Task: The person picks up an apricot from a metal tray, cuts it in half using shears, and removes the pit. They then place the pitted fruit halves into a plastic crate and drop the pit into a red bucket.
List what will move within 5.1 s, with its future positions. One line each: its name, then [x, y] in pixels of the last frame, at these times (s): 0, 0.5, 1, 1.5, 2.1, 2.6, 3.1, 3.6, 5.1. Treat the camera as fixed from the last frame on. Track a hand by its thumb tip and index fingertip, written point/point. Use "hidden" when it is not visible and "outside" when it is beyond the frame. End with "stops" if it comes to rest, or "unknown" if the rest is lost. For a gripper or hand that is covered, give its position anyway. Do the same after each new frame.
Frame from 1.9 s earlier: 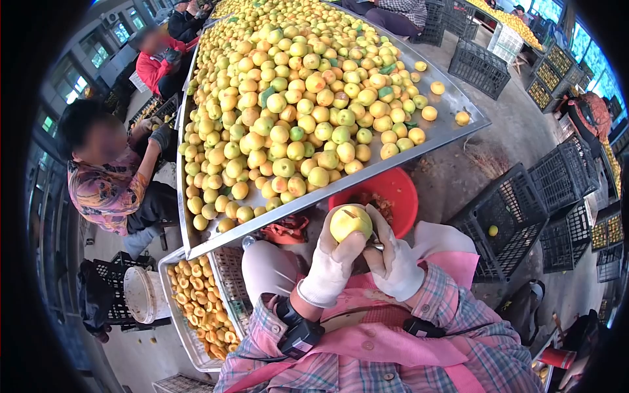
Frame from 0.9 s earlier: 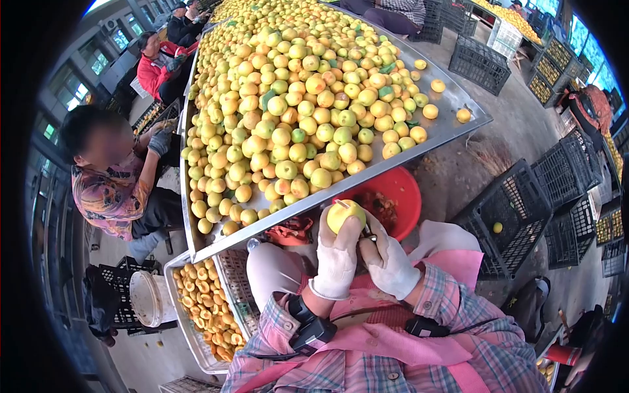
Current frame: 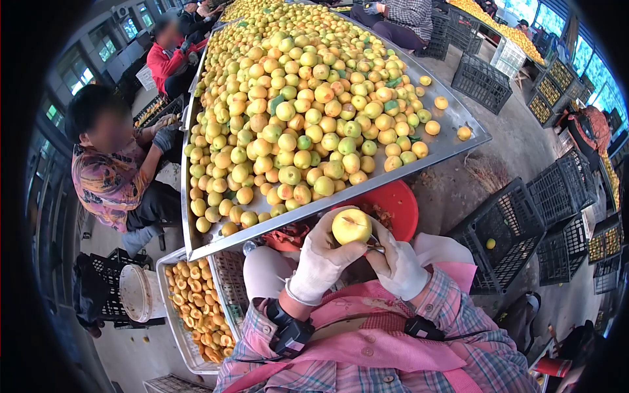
yellow-green apricot: [352, 227] [355, 221] [353, 218] [353, 224] [319, 211] [336, 216] [340, 217] [347, 220] [340, 243]
red-handled cutting and pitting tool with curved blade: [374, 247] [374, 242] [369, 236] [368, 235] [375, 236] [368, 243] [368, 242] [364, 239] [360, 254]
left hand: [367, 246]/[356, 213] [356, 226]/[359, 213] [356, 222]/[357, 205] [351, 223]/[359, 216] [304, 211]/[319, 199] [324, 222]/[337, 200] [333, 229]/[341, 202] [349, 229]/[350, 209] [352, 249]/[350, 242]
right hand: [366, 253]/[369, 216] [365, 248]/[374, 212] [360, 242]/[374, 205] [363, 243]/[372, 213] [373, 244]/[374, 213] [364, 254]/[372, 218] [362, 251]/[371, 213] [359, 247]/[370, 208] [352, 262]/[351, 228]

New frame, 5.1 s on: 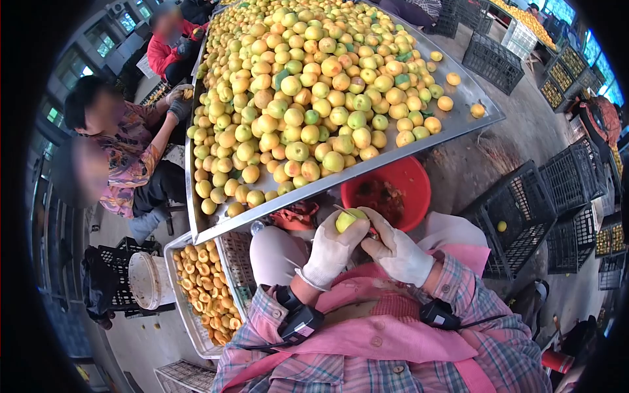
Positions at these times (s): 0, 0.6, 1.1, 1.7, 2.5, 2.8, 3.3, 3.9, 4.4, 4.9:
yellow-green apricot: [351, 222] [355, 227] [355, 232] [353, 228] [355, 240] [360, 235] [363, 243] [361, 222] [373, 231] [369, 238]
red-handled cutting and pitting tool with curved blade: [372, 234] [381, 238] [385, 245] [383, 242] [372, 252] [380, 244] [389, 245] [392, 257] [400, 255] [397, 264]
left hand: [364, 228]/[361, 220] [372, 241]/[358, 215] [370, 257]/[357, 214] [372, 252]/[361, 210] [364, 255]/[369, 224] [366, 254]/[376, 222] [379, 265]/[382, 229] [364, 226]/[375, 211] [381, 250]/[382, 217] [380, 264]/[384, 222]
right hand: [363, 242]/[362, 206] [372, 250]/[370, 204] [376, 257]/[370, 207] [373, 253]/[365, 216] [366, 260]/[354, 243] [373, 260]/[361, 257] [382, 255]/[377, 243] [381, 228]/[376, 254] [393, 230]/[387, 258] [393, 239]/[382, 268]

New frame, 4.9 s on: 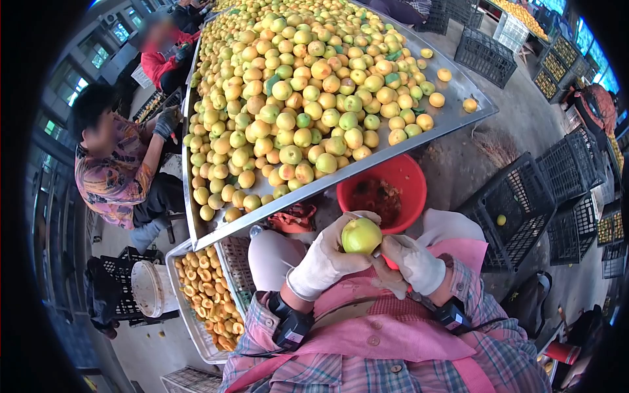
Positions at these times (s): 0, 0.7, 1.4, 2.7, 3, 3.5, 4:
yellow-green apricot: [361, 237] [324, 243] [350, 245] [364, 278] [369, 279] [366, 275] [362, 270]
red-handled cutting and pitting tool with curved blade: [390, 261] [434, 219] [421, 219] [425, 220] [410, 221] [363, 274] [427, 216]
left hand: [372, 262]/[375, 220] [321, 250]/[342, 233] [364, 261]/[355, 225] [378, 291]/[378, 258] [377, 298]/[381, 269] [370, 288]/[376, 267] [349, 248]/[382, 254]
right hand: [384, 237]/[376, 266] [439, 194]/[427, 220] [426, 176]/[424, 208] [387, 238]/[393, 238] [370, 248]/[384, 251] [338, 288]/[356, 279] [406, 203]/[409, 235]

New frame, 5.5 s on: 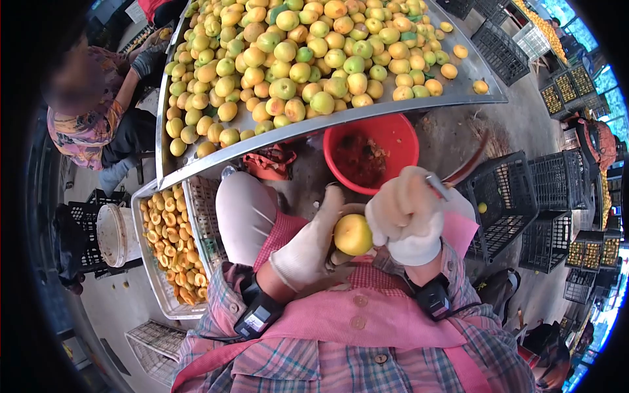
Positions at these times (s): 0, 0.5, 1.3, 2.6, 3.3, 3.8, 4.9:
yellow-green apricot: [353, 235] [356, 235] hidden [355, 233] [356, 222] [356, 213] [355, 238]
red-handled cutting and pitting tool with curved blade: [436, 186] [450, 206] [363, 218] [429, 188] [384, 236] [473, 179] [480, 190]
left hand: [362, 253]/[364, 193] [384, 260]/[376, 216] [375, 255]/[368, 225] [361, 253]/[367, 215] [357, 254]/[352, 217] [342, 186]/[372, 192] [352, 262]/[360, 212]
right hand: [401, 186]/[407, 210] [416, 206]/[419, 228] [338, 222]/[352, 230] [398, 181]/[401, 199] [343, 233]/[350, 232] [458, 155]/[443, 191] [461, 170]/[441, 206]

